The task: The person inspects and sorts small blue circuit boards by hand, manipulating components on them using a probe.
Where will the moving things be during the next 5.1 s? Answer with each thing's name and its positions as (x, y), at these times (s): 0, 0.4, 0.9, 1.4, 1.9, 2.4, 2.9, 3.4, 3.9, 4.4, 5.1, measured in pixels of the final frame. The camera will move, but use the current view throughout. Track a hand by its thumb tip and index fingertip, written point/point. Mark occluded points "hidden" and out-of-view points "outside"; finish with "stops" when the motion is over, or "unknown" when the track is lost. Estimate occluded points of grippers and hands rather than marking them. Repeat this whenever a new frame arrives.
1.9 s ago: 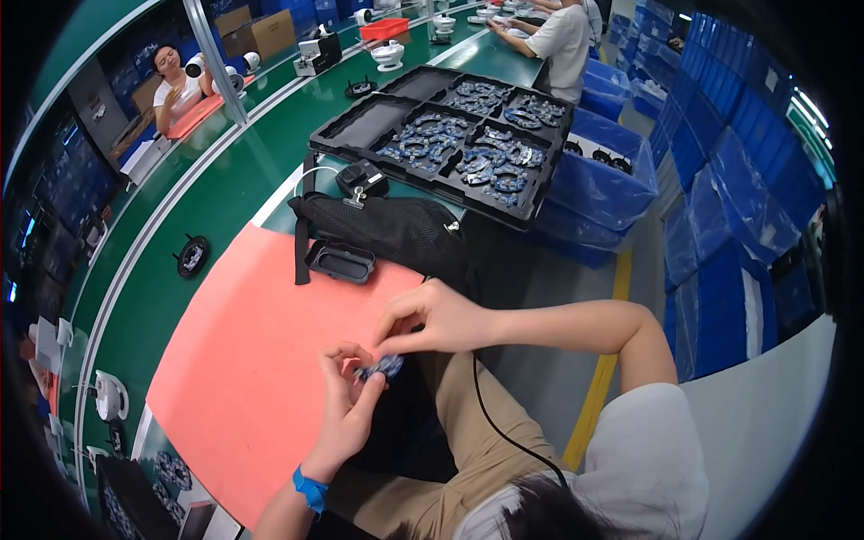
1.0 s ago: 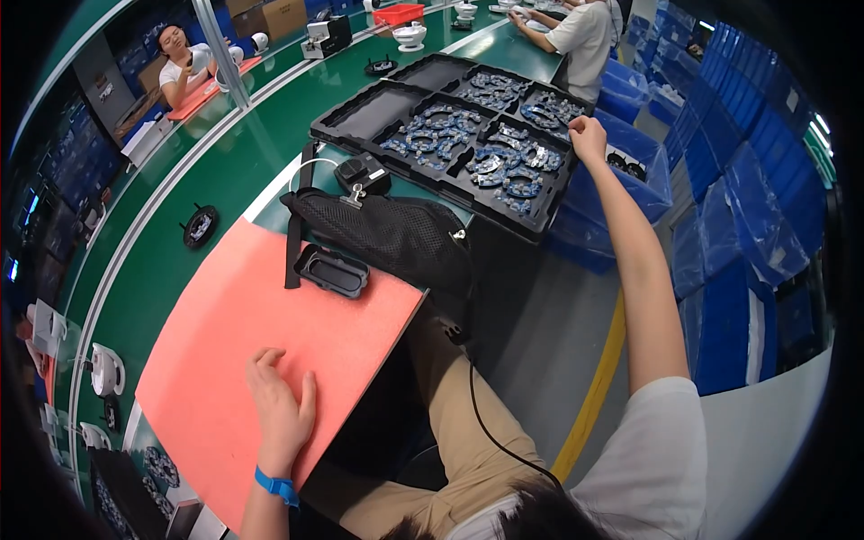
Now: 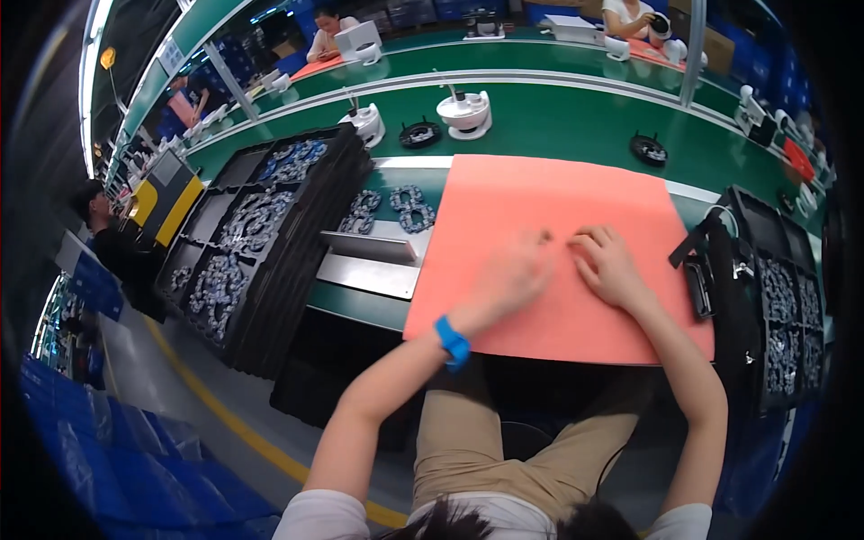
figure-eight blue circuit board: (360, 212) (360, 205) (560, 202) (604, 239) (595, 247) (618, 241) (596, 244) (607, 261) (607, 265) (610, 254) (574, 249)
S-shaped blue circuit board piece: hidden hidden (559, 199) (600, 244) (612, 246) (605, 241) (622, 211) (760, 234) (750, 236) (746, 227) (746, 227)
left hand: (546, 259)/(543, 239) (371, 218)/(347, 201) (538, 221)/(538, 169) (580, 250)/(582, 226) (595, 251)/(594, 233) (608, 257)/(614, 243) (591, 242)/(590, 232) (595, 278)/(604, 254) (589, 285)/(604, 254) (602, 280)/(601, 240) (581, 278)/(579, 246)
right hand: (589, 258)/(584, 244) (585, 258)/(581, 251) (611, 218)/(597, 218) (617, 208)/(603, 223) (625, 208)/(606, 228) (621, 211)/(611, 236) (640, 217)/(645, 194) (760, 237)/(768, 241) (762, 239)/(768, 243) (689, 222)/(686, 219) (623, 255)/(616, 249)

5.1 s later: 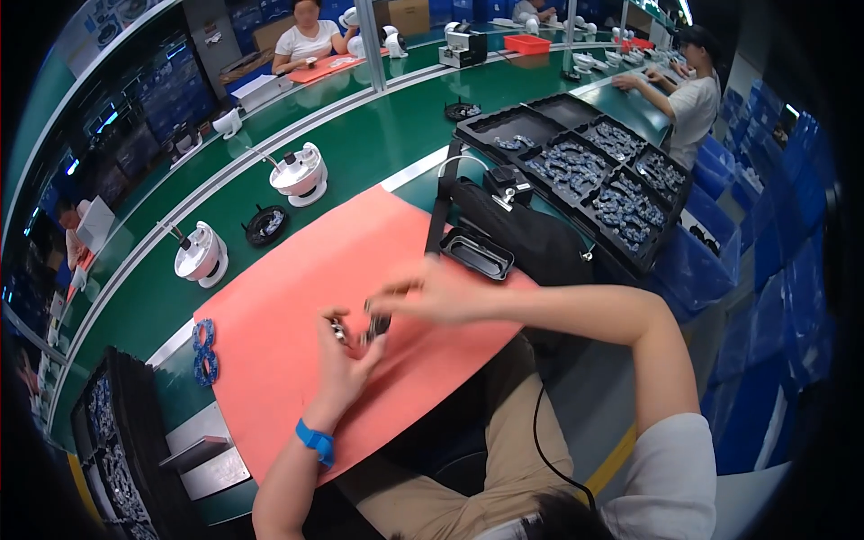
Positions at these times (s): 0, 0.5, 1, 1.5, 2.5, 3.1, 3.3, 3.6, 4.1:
figure-eight blue circuit board: (339, 329) (316, 343) (325, 330) (329, 347) (471, 141) hidden hidden hidden hidden
small curved blue circuit board: (377, 325) (540, 138) hidden hidden hidden hidden hidden hidden hidden
figure-eight blue circuit board: (205, 352) (205, 352) (205, 352) (205, 352) (205, 352) (205, 352) (205, 352) (174, 360) (209, 366)
left hand: (374, 338)/(348, 313) (322, 349)/(318, 318) (315, 342)/(309, 317) (317, 355)/(302, 331) (301, 366)/(294, 341) (306, 361)/(301, 345) (257, 336)/(238, 318) (196, 360)/(167, 357) (225, 344)/(240, 345)
right hand: (387, 296)/(380, 293) (547, 135)/(553, 132) (510, 136)/(512, 133) (335, 340)/(332, 332) (480, 138)/(483, 132) (421, 144)/(420, 137) (312, 227)/(309, 223) (250, 365)/(245, 361) (235, 320)/(236, 313)

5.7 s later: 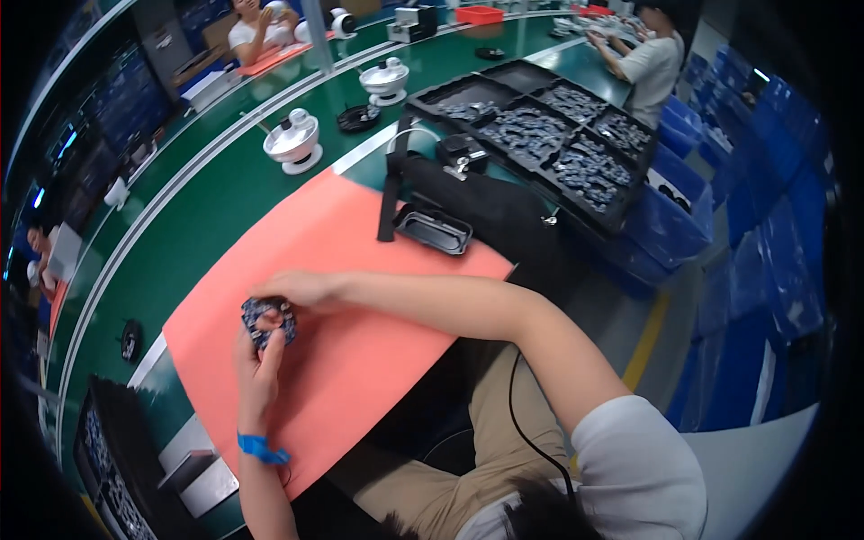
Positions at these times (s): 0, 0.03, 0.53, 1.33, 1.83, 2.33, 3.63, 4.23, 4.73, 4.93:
figure-eight blue circuit board: (266, 325) (268, 325) (264, 331) (279, 336) (273, 339) (278, 339) (281, 340) (286, 340) (386, 320) (360, 325)
S-shaped blue circuit board piece: (270, 317) (272, 317) (289, 261) (656, 152) (618, 129) (604, 126) hidden hidden hidden hidden
left hand: (282, 328)/(281, 331) (281, 330)/(280, 335) (271, 325)/(263, 320) (292, 348)/(275, 316) (287, 354)/(268, 318) (291, 355)/(273, 318) (293, 359)/(276, 323) (295, 355)/(278, 321) (400, 341)/(380, 310) (395, 334)/(366, 303)
right hand: (253, 289)/(273, 310) (251, 287)/(272, 308) (287, 273)/(276, 237) (644, 152)/(656, 159) (609, 136)/(624, 133) (604, 117)/(608, 116) (543, 108)/(547, 109) (551, 100)/(546, 98) (406, 332)/(393, 323) (408, 313)/(397, 308)

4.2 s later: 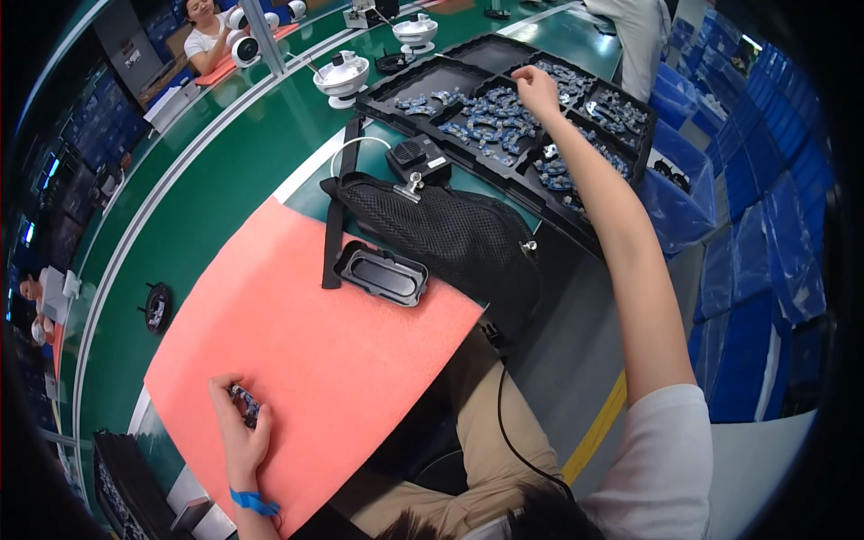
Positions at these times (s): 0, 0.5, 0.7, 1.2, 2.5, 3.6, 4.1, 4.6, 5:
figure-eight blue circuit board: (246, 404) (325, 392) (304, 392) (290, 360) (329, 371) (622, 138) (629, 128) (619, 135) hidden
small curved blue circuit board: hidden hidden (335, 392) (451, 99) hidden hidden hidden hidden hidden
left hand: (260, 412)/(238, 382) (352, 399)/(323, 376) (346, 391)/(310, 367) (303, 378)/(287, 334) (326, 373)/(291, 329) (336, 375)/(329, 361) (336, 381)/(329, 364) unknown
right hand: (516, 80)/(510, 77) (347, 405)/(335, 391) (345, 387)/(337, 377) (458, 92)/(463, 88) (328, 357)/(320, 347) (628, 136)/(631, 140) (636, 124)/(641, 129) (628, 129)/(629, 131) (618, 128)/(616, 128)

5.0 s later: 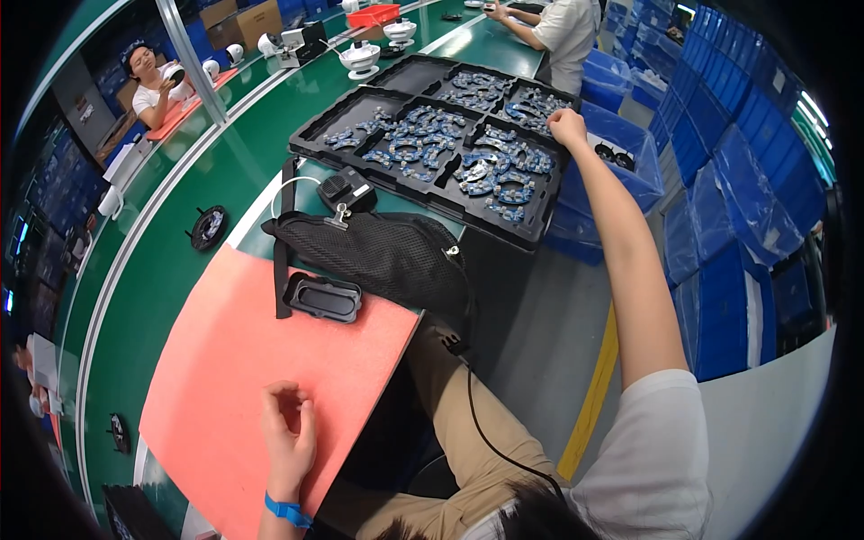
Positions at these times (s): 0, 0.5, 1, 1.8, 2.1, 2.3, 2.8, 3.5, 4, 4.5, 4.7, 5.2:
left hand: (305, 405)/(294, 389) (308, 397)/(302, 379) (191, 428)/(177, 420) unknown
right hand: (550, 121)/(548, 121) (396, 130)/(392, 131) (236, 382)/(222, 379) (239, 380)/(232, 380) (240, 377)/(233, 376) (240, 382)/(232, 380) (241, 381)/(233, 378) (245, 389)/(236, 387) (245, 392)/(236, 389) (244, 402)/(235, 394) (244, 391)/(236, 384) (250, 372)/(241, 373)

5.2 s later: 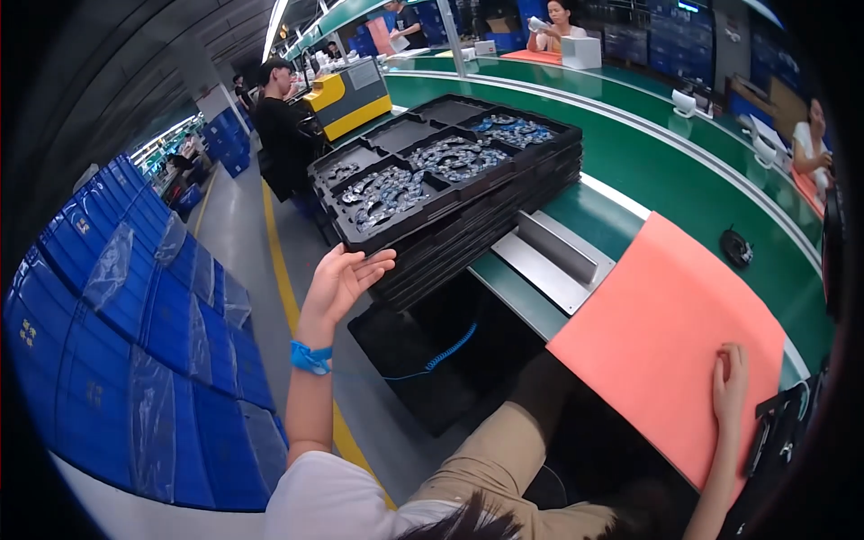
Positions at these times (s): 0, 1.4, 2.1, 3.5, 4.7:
large blue circuit board panel: hidden hidden (432, 248) (666, 276) (666, 276)
left hand: (359, 249)/(373, 247) (398, 244)/(386, 239) (406, 270)/(386, 244) (365, 239)/(373, 229) (371, 232)/(371, 213)
right hand: (724, 364)/(724, 354) (427, 204)/(416, 207) (462, 232)/(463, 231) (472, 227)/(471, 211) (468, 205)/(467, 192)

